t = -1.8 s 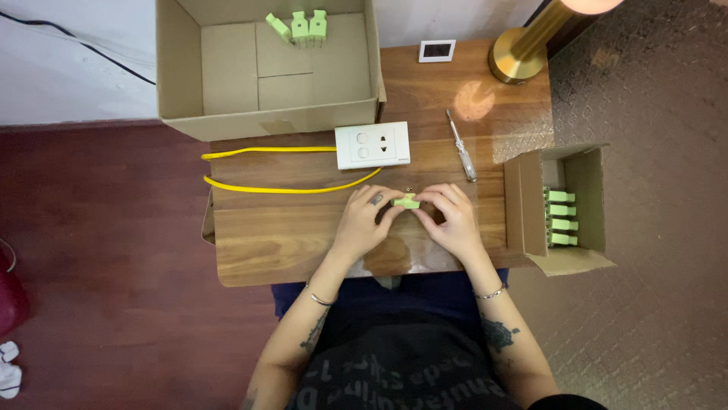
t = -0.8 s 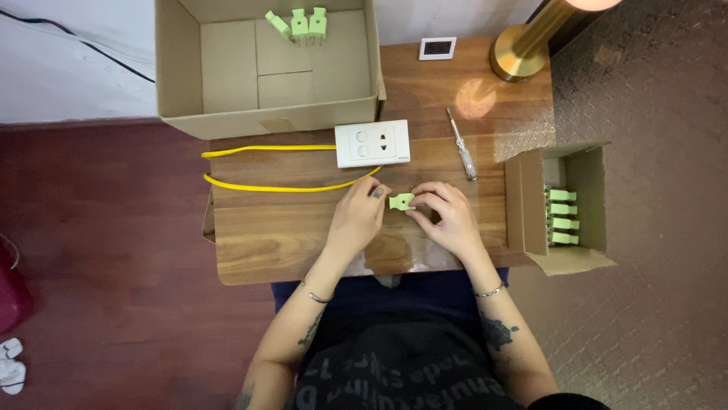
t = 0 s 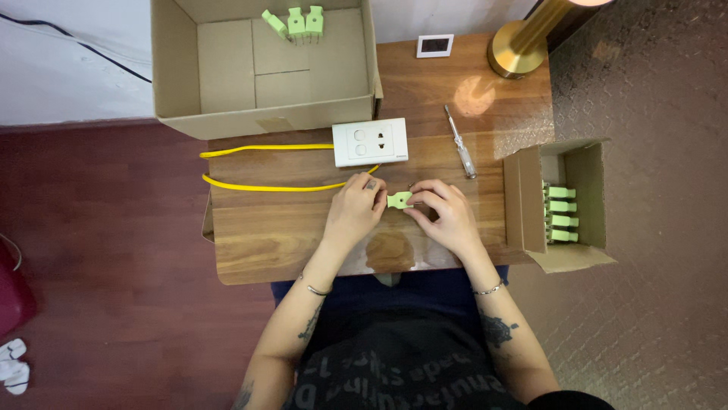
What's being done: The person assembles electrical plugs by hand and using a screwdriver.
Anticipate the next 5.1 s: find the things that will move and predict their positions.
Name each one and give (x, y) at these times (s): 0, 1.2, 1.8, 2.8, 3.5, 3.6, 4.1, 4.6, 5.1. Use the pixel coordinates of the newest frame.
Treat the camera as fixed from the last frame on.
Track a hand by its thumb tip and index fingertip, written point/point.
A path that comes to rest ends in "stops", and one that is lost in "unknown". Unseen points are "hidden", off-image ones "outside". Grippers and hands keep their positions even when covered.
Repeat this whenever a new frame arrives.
light green electrical plug: (399, 200) (403, 200) (403, 205) (394, 183) (393, 188) (392, 187) (392, 188) (396, 186) (391, 182)
left hand: (383, 194)/(380, 192) (400, 212)/(398, 203) (392, 214)/(399, 201) (396, 194)/(394, 182) (397, 199)/(397, 186) (397, 200)/(397, 188) (397, 199)/(398, 188) (397, 196)/(395, 186) (393, 191)/(390, 184)
right hand: (408, 209)/(409, 204) (409, 209)/(409, 200) (408, 212)/(409, 197) (413, 186)/(410, 185) (402, 186)/(399, 186) (400, 186)/(399, 187) (399, 189)/(398, 190) (450, 165)/(452, 155) (457, 169)/(470, 165)

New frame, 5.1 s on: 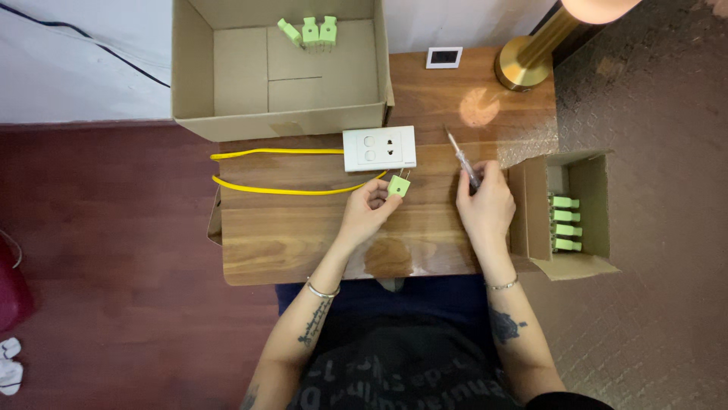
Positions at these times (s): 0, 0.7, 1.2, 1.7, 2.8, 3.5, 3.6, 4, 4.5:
clear-handled screwdriver: (462, 158) (433, 209) (432, 208) (430, 209) (425, 206) stops
right hand: (464, 175)/(477, 172) (444, 223)/(447, 215) (444, 220)/(447, 212) (435, 221)/(440, 212) (431, 217)/(432, 197) (431, 221)/(431, 195) (431, 218)/(431, 193) (428, 216)/(430, 192) (428, 212)/(429, 203)

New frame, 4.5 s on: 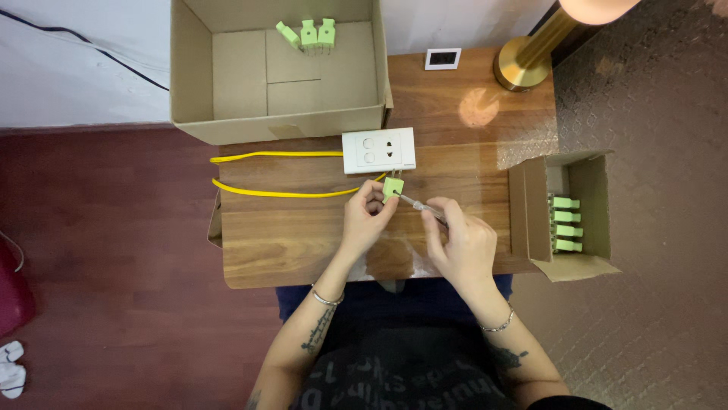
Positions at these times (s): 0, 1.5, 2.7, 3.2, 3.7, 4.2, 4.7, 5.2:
light green electrical plug: (392, 188) (392, 189) (394, 191) (394, 191) (393, 191) (395, 189) (402, 191) (571, 192)
clear-handled screwdriver: (425, 210) (426, 209) (427, 210) (425, 213) (424, 211) (464, 186) (445, 171) (447, 171)
left hand: (395, 199)/(390, 193) (395, 199)/(390, 191) (394, 201)/(393, 193) (392, 202)/(392, 193) (393, 201)/(393, 192) (396, 195)/(394, 191) (404, 198)/(401, 187) (571, 208)/(581, 184)
right hand: (428, 215)/(429, 206) (430, 221)/(431, 210) (421, 215)/(432, 210) (421, 220)/(426, 214) (420, 214)/(429, 215) (468, 198)/(478, 196) (447, 186)/(457, 181) (453, 185)/(466, 175)

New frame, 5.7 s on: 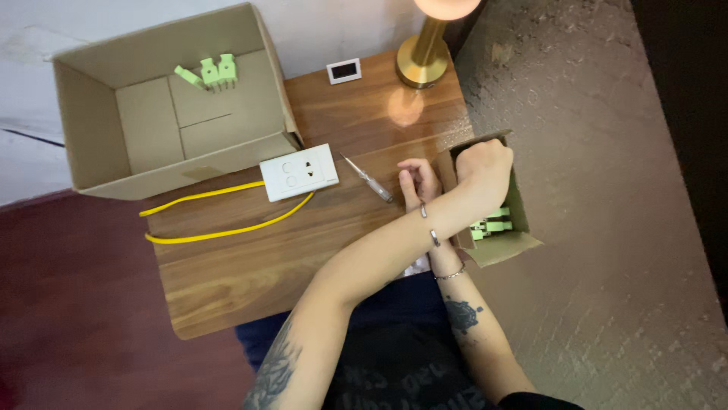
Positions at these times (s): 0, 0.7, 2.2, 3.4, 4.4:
light green electrical plug: (189, 76) (189, 76) (197, 86) (331, 204) (332, 209)
left hand: (489, 168)/(494, 170) (485, 169)/(489, 169) (190, 71)/(194, 79) (328, 213)/(325, 213) (340, 216)/(330, 203)
right hand: (406, 170)/(402, 164) (409, 166)/(401, 163) (402, 165)/(397, 164) (396, 168)/(388, 165) (364, 184)/(374, 179)

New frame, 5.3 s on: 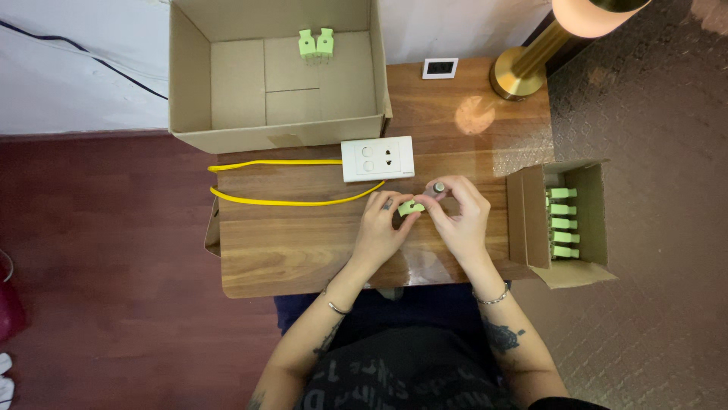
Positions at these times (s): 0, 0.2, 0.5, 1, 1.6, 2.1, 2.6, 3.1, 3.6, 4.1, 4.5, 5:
right hand: (416, 193)/(429, 190) (413, 195)/(426, 188) (414, 199)/(421, 191) (432, 207)/(405, 194) (414, 199)/(421, 186) (413, 209)/(419, 192) (413, 212)/(419, 188) (425, 199)/(407, 188) (411, 209)/(418, 197) (408, 214)/(419, 194) (423, 200)/(409, 192) (404, 218)/(419, 200)

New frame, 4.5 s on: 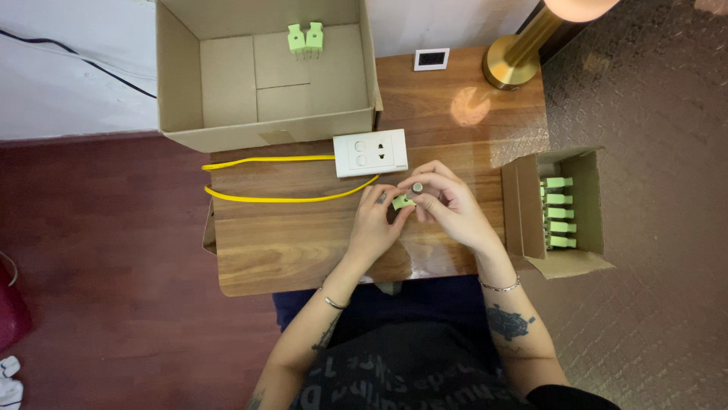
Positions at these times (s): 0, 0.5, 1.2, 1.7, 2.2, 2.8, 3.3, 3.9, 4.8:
clear-handled screwdriver: (413, 191) (418, 199) (416, 196) (415, 191) (467, 170) (451, 151) stops
left hand: (410, 209)/(404, 195) (409, 211)/(405, 193) (411, 207)/(404, 194) (412, 209)/(405, 193) (412, 208)/(405, 193) (413, 208)/(405, 193) (411, 207)/(405, 191) (402, 209)/(395, 191) (398, 222)/(397, 202)
right hand: (415, 193)/(402, 186) (397, 212)/(412, 193) (401, 204)/(408, 184) (414, 193)/(411, 177) (468, 171)/(477, 165) (458, 180)/(458, 175) (427, 194)/(423, 180) (430, 191)/(426, 178) (409, 221)/(409, 200)

